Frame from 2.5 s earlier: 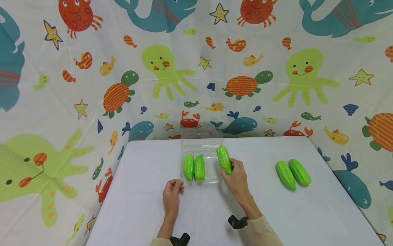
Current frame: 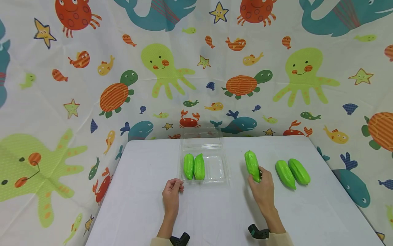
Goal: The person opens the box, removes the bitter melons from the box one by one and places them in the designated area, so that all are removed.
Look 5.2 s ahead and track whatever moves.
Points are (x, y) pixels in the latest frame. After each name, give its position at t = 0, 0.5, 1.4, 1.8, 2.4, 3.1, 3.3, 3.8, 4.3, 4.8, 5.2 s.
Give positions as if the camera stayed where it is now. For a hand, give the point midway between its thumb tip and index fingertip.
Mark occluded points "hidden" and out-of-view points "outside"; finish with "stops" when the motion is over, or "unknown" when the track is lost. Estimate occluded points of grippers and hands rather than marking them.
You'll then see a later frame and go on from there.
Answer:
green bitter melon: (252, 165) (257, 169) (265, 172) (266, 174) (266, 175) stops
right hand: (253, 173) (258, 176) (266, 180) (267, 181) (268, 182) (269, 182) (269, 182) (271, 182) stops

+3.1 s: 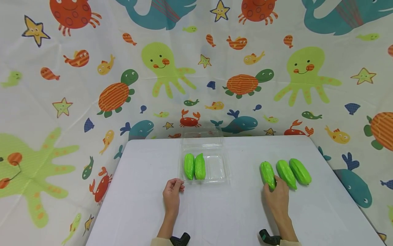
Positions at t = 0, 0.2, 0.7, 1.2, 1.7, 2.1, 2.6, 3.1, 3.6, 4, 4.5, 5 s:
right hand: (269, 182) (270, 182) (271, 182) (272, 182) (273, 183) (274, 183) (273, 182) (272, 181) (271, 181) (270, 180) (268, 177) (264, 175)

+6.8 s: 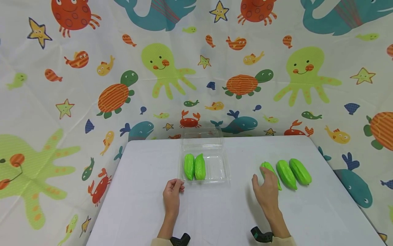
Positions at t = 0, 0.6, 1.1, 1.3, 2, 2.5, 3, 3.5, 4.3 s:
right hand: (256, 173) (255, 174) (255, 174) (255, 174) (249, 171) (242, 169) (236, 168) (231, 168) (226, 169)

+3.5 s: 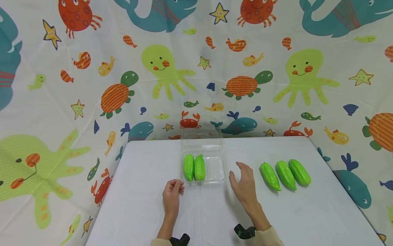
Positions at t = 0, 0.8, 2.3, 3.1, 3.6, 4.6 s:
right hand: (231, 169) (225, 169) (216, 171) (209, 170) (204, 170) (197, 168)

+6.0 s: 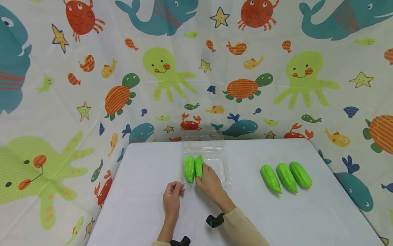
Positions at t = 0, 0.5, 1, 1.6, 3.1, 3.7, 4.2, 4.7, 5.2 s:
green bitter melon: (200, 168) (200, 167) (200, 166) (202, 165) (213, 161) (222, 159) (232, 159) (237, 161) (242, 163)
right hand: (197, 171) (198, 171) (199, 171) (202, 171) (213, 167) (221, 164) (230, 165) (236, 166) (241, 168)

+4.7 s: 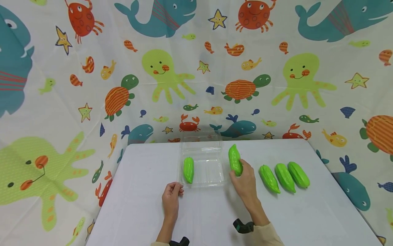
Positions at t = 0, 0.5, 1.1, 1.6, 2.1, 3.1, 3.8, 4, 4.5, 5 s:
green bitter melon: (235, 161) (240, 163) (244, 165) (246, 168) (248, 170) (249, 173) stops
right hand: (234, 166) (239, 168) (243, 171) (245, 174) (247, 176) (249, 179) stops

